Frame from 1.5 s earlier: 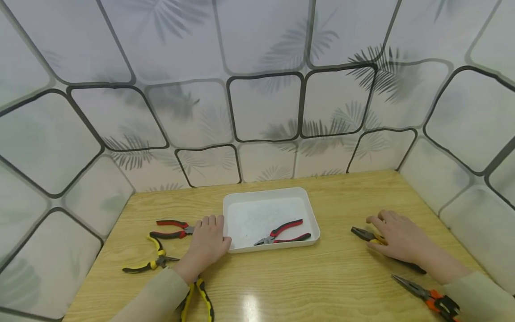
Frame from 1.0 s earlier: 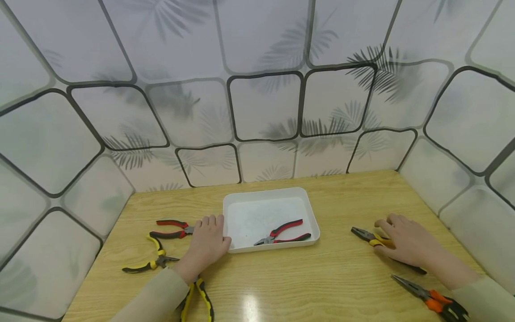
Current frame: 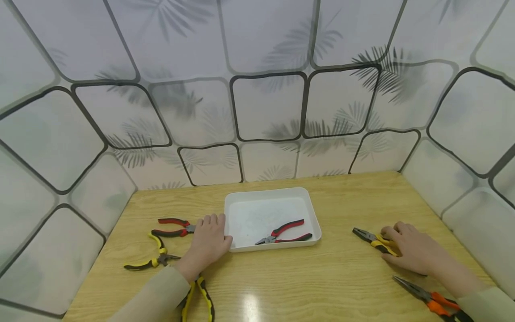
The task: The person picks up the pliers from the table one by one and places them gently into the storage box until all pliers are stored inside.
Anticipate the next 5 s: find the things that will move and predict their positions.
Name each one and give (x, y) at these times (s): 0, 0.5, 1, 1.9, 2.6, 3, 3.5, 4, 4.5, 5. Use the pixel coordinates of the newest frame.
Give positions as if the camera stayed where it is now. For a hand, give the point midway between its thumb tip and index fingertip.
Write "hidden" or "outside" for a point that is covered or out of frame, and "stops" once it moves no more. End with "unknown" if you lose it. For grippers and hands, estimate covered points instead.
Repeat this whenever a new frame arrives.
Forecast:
yellow and black combination pliers: (381, 242) (381, 243) (381, 242) (381, 242) (381, 242) (381, 240) (380, 237) (377, 233) (373, 229) (368, 226)
right hand: (379, 246) (381, 246) (382, 248) (382, 250) (382, 249) (383, 245) (383, 241) (381, 237) (377, 232) (372, 229)

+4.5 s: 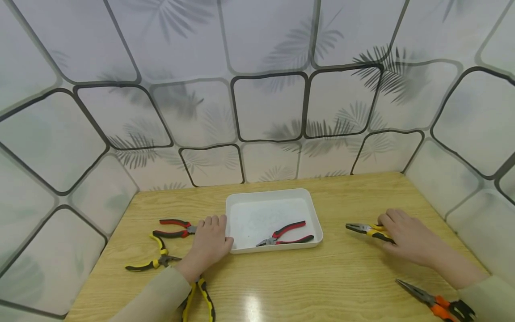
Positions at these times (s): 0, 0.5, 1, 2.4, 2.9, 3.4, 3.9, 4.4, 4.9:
yellow and black combination pliers: (376, 231) (370, 227) (365, 225) (345, 222) (341, 222) (335, 221) (328, 221) (324, 220) (319, 218)
right hand: (379, 234) (374, 230) (369, 227) (349, 224) (345, 225) (339, 223) (332, 223) (327, 222) (323, 220)

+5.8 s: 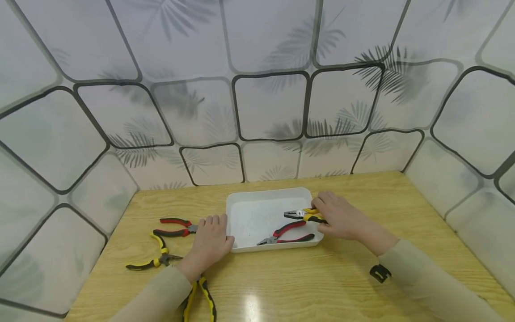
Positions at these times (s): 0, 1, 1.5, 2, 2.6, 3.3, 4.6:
yellow and black combination pliers: (312, 215) (301, 218) (297, 219) (294, 220) (290, 220) (283, 219) (277, 220)
right hand: (317, 216) (306, 218) (302, 221) (299, 221) (294, 221) (288, 219) (280, 219)

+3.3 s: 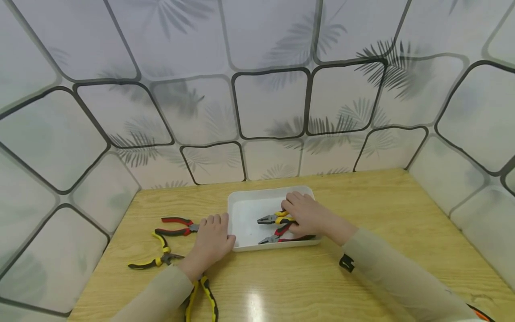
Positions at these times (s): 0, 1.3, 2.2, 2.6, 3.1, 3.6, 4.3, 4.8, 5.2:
right hand: (289, 217) (282, 218) (281, 213) (283, 213) (288, 215) (291, 216) (295, 217) (297, 218) (300, 218)

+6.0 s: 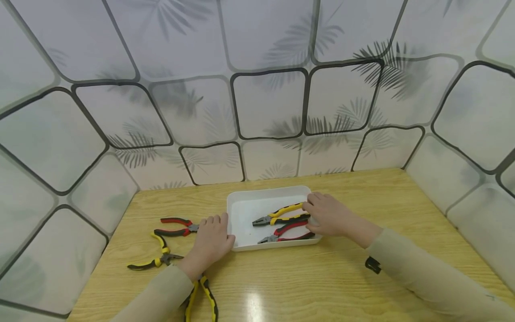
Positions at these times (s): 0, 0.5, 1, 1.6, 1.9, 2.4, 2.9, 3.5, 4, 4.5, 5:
right hand: (306, 218) (308, 217) (314, 218) (320, 217) (324, 216) (328, 219) (332, 224) (336, 229) (341, 232) (347, 234) (351, 237)

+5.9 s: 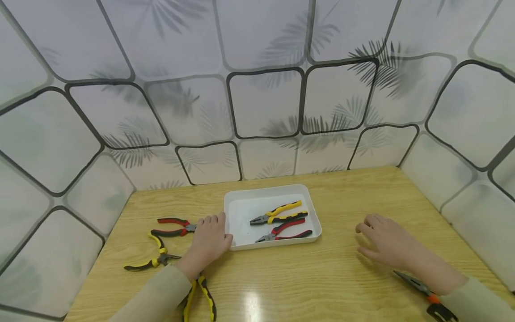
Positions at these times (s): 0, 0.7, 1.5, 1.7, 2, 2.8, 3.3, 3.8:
right hand: (355, 242) (364, 245) (375, 249) (377, 250) (381, 252) (394, 259) (406, 267) (414, 280)

